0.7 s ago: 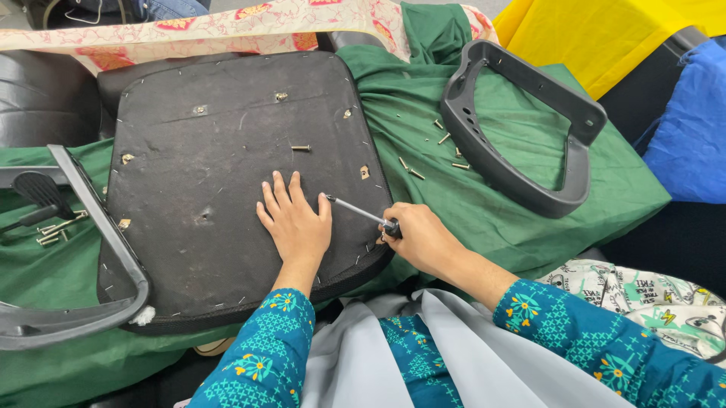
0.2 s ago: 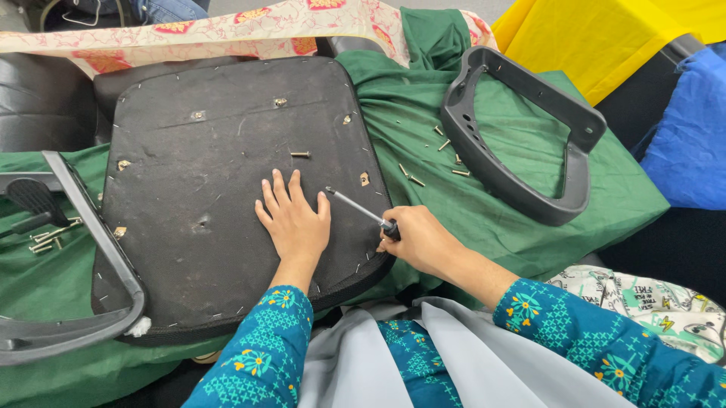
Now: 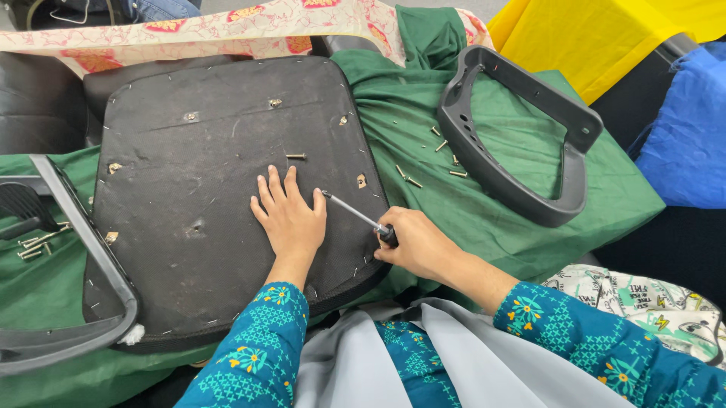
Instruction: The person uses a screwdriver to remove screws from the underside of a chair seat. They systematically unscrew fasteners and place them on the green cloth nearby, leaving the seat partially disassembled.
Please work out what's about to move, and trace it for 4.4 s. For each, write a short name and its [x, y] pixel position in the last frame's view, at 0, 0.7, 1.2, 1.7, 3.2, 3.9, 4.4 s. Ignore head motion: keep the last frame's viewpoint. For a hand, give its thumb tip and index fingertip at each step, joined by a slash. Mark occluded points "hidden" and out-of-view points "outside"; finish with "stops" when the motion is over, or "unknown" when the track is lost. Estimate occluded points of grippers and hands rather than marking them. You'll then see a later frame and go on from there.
black-handled screwdriver: [369, 221] [370, 217] [365, 231] [363, 227] [410, 170] [383, 125] [369, 145]
metal screw: [296, 156] [296, 156] [296, 156] [296, 156] [296, 156] [304, 135] [334, 154]
left hand: [318, 190]/[288, 166] [318, 191]/[289, 166] [319, 192]/[290, 166] [317, 192]/[289, 167] [321, 160]/[291, 138] [311, 128]/[298, 121] [340, 137]/[334, 142]
right hand: [378, 254]/[383, 238] [377, 250]/[388, 237] [385, 252]/[381, 244] [380, 250]/[380, 233] [421, 183]/[421, 176] [362, 138]/[381, 139] [352, 168]/[369, 158]

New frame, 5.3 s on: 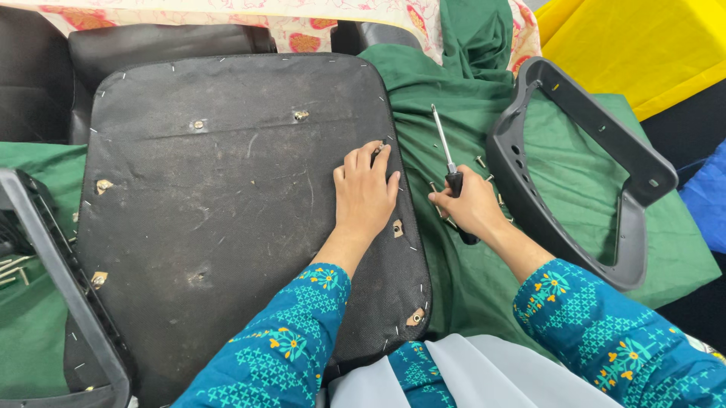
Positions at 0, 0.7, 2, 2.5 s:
black-handled screwdriver: [453, 176] [434, 170] [423, 111] [408, 107]
left hand: [398, 175]/[387, 146] [396, 177]/[379, 143] [380, 196]/[362, 160] [375, 198]/[358, 163]
right hand: [432, 197]/[450, 190] [420, 191]/[433, 175] [425, 101]/[446, 66] [403, 84]/[421, 61]

